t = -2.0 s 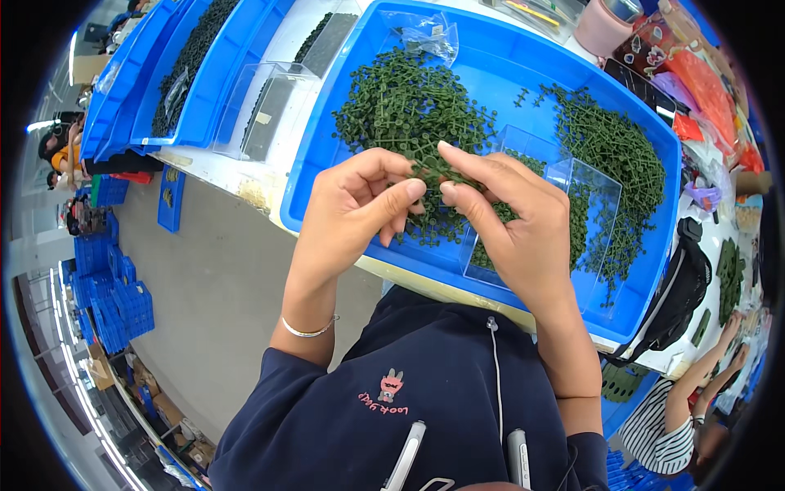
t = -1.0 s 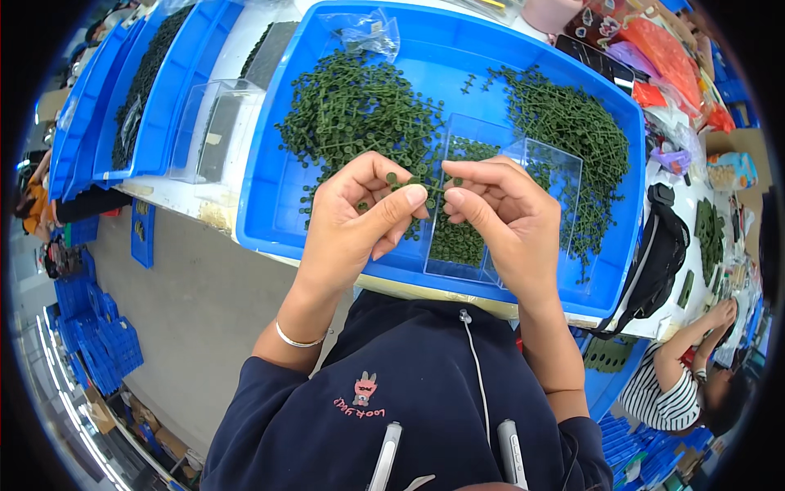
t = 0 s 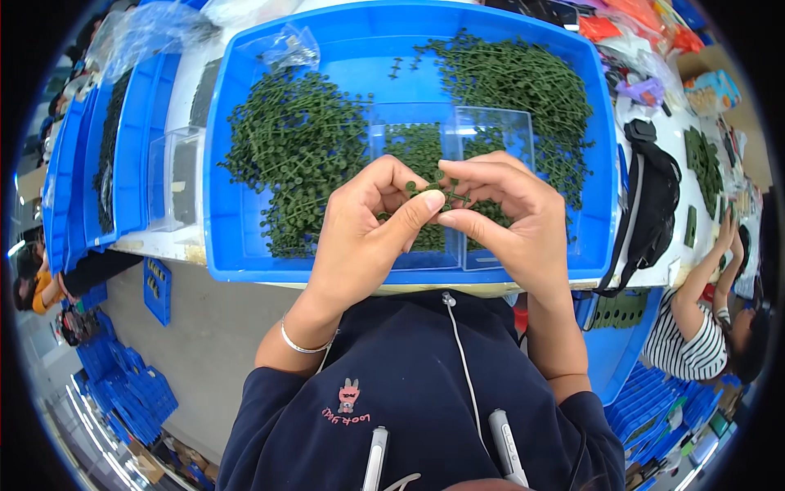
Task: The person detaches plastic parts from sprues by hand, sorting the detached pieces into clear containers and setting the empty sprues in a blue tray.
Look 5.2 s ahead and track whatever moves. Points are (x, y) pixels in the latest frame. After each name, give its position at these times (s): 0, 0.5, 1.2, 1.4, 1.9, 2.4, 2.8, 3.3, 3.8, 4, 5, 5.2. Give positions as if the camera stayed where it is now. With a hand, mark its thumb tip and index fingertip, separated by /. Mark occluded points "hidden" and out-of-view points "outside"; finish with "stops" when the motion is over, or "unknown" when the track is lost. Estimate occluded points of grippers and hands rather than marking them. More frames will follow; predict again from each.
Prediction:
green plastic sprues with round parts: (438, 191) (479, 182) (482, 182) (483, 187) (465, 165) (487, 182) (478, 201) (470, 178) (483, 189) (468, 198) (405, 190) (399, 185)
left hand: (439, 195)/(422, 203) (480, 185)/(462, 192) (474, 178)/(465, 185) (480, 179)/(468, 188) (463, 165)/(453, 168) (488, 194)/(489, 183) (474, 212)/(484, 196) (468, 187)/(477, 160) (479, 194)/(490, 182) (477, 208)/(475, 196) (402, 185)/(376, 185) (395, 186)/(373, 185)
right hand: (445, 215)/(442, 164) (493, 192)/(497, 173) (494, 197)/(500, 167) (496, 199)/(501, 163) (492, 217)/(492, 169) (519, 181)/(509, 172) (515, 180)/(515, 173) (550, 123)/(556, 104) (504, 176)/(492, 162) (483, 200)/(466, 182) (423, 207)/(430, 185) (418, 200)/(421, 178)

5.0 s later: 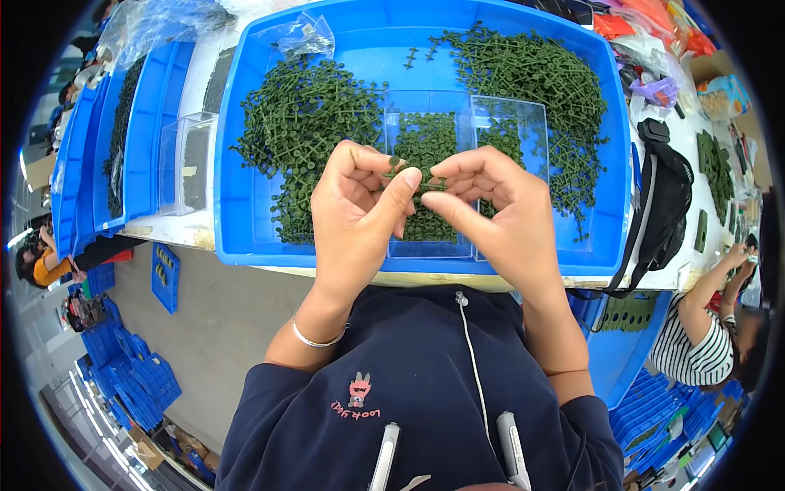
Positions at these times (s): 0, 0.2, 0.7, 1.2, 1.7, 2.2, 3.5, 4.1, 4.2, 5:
green plastic sprues with round parts: (417, 177) (410, 171) (394, 169) (412, 188) (413, 191) (412, 180) (508, 195) (486, 175) (484, 169) (501, 169)
left hand: (414, 171)/(388, 170) (407, 172)/(385, 170) (393, 162)/(376, 166) (414, 197)/(394, 188) (413, 193)/(390, 185) (414, 180)/(393, 176) (505, 204)/(496, 194) (478, 171)/(480, 147) (474, 167)/(476, 148) (481, 179)/(476, 188)
right hand: (434, 195)/(443, 172) (430, 188)/(433, 166) (428, 203)/(430, 190) (434, 180)/(431, 188) (439, 179)/(432, 184) (435, 202)/(427, 177) (525, 204)/(522, 194) (532, 185)/(527, 163) (529, 187)/(526, 166) (503, 188)/(501, 177)

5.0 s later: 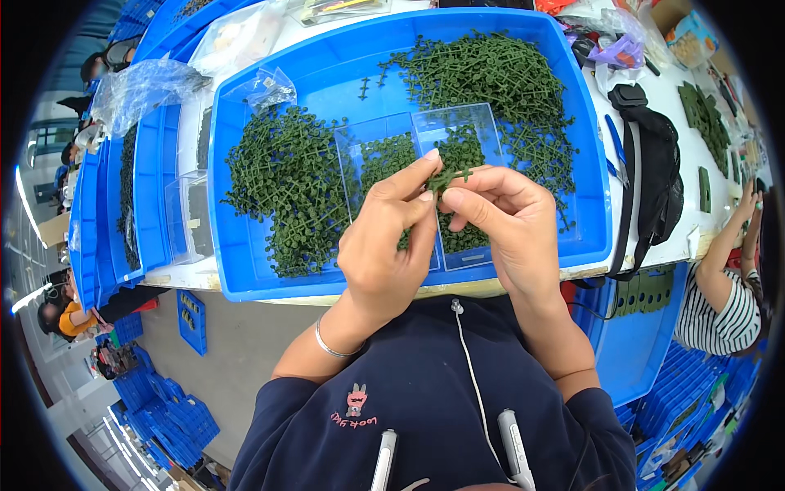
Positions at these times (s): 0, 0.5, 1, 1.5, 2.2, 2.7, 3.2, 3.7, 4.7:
green plastic sprues with round parts: (446, 179) (445, 186) (442, 186) (440, 194) (459, 199) (449, 193) (463, 184) hidden hidden
left hand: (431, 193)/(423, 203) (428, 197)/(420, 191) (427, 206)/(423, 191) (436, 201)/(438, 183) (439, 208)/(448, 193) (435, 192)/(441, 180) (450, 197)/(454, 170) (378, 198)/(384, 180) (337, 129)/(330, 117)
right hand: (452, 197)/(451, 187) (450, 197)/(464, 181) (447, 202)/(456, 186) (447, 202)/(463, 181) (452, 206)/(471, 198) (460, 202)/(465, 194) (465, 192)/(463, 167) (575, 119)/(575, 97) (576, 147)/(577, 136)

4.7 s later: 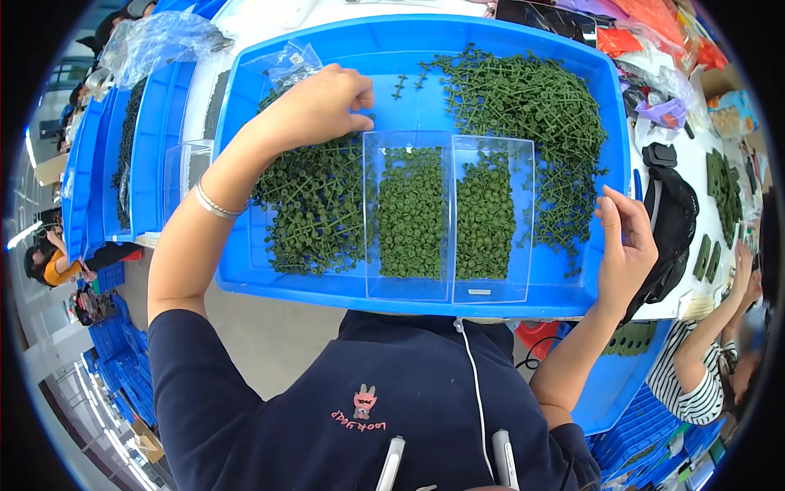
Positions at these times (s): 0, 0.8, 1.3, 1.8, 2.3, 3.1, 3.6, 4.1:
green plastic sprue with round parts: hidden (347, 89) (423, 211) (405, 224) (402, 223) (391, 235) (372, 233) (503, 220)
left hand: (364, 123)/(357, 108) (355, 80)/(358, 73) (398, 202)/(415, 183) (393, 219)/(401, 205) (388, 223)/(393, 207) (379, 243)/(384, 226) (365, 224)/(376, 211) (494, 223)/(499, 213)
right hand: (603, 201)/(606, 190) (597, 208)/(596, 196) (440, 218)/(434, 179) (425, 228)/(421, 207) (424, 230)/(407, 202) (399, 244)/(400, 230) (401, 255)/(384, 219) (510, 228)/(513, 208)

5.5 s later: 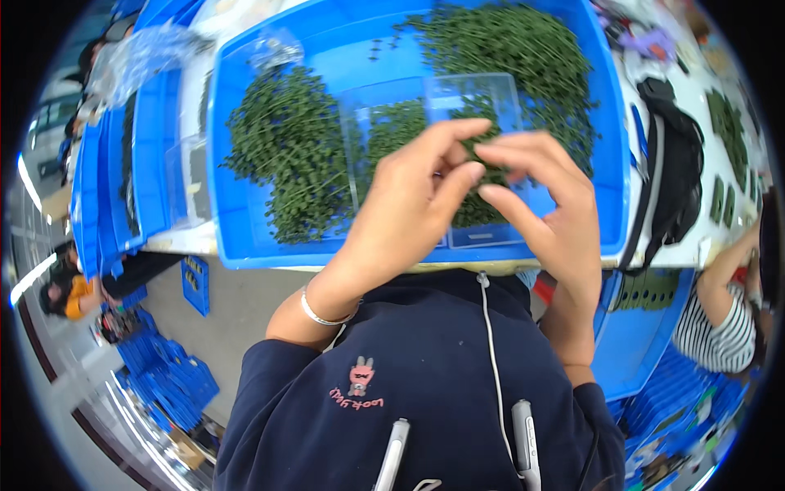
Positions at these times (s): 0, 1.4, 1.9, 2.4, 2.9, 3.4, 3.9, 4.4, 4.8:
green plastic sprue with round parts: hidden hidden (276, 156) (254, 187) (294, 175) (332, 184) (371, 168) (389, 183) (378, 172)
left hand: (471, 170)/(482, 128) (245, 176)/(251, 163) (243, 178)/(251, 168) (237, 182)/(257, 180) (278, 188)/(262, 164) (326, 186)/(333, 184) (363, 164)/(367, 168) (377, 182)/(385, 184) (374, 171)/(380, 172)
right hand: (493, 187)/(488, 149) (269, 140)/(267, 132) (292, 145)/(275, 138) (266, 188)/(242, 177) (312, 187)/(267, 164) (365, 198)/(336, 167) (402, 179)/(388, 157) (407, 191)/(400, 180) (399, 192)/(372, 162)

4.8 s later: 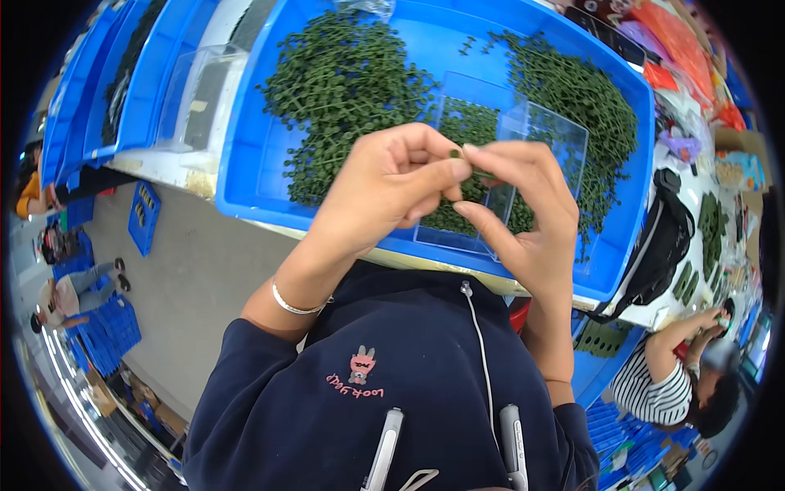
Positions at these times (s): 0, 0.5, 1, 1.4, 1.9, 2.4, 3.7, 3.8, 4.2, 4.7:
green plastic sprue with round parts: (466, 164) (478, 168) (555, 192) (553, 199) (543, 206) hidden hidden hidden hidden hidden
green plastic sprue with round parts: hidden hidden hidden hidden hidden hidden (432, 148) (445, 146) (458, 146) (453, 192)
left hand: (462, 162)/(462, 164) (460, 155)/(464, 160) (549, 189)/(537, 187) (543, 189)/(529, 191) (536, 204)/(525, 201) (489, 159)/(490, 140) (436, 136)/(418, 139) (443, 141)/(432, 136) (461, 159)/(458, 149) (457, 206)/(457, 186)
right hand: (474, 191)/(478, 155) (470, 188)/(485, 149) (548, 199)/(554, 167) (543, 202)/(557, 187) (553, 190)/(548, 179) (602, 170)/(605, 148) (457, 183)/(474, 136) (461, 181)/(482, 135) (477, 180)/(507, 154) (478, 216)/(475, 171)

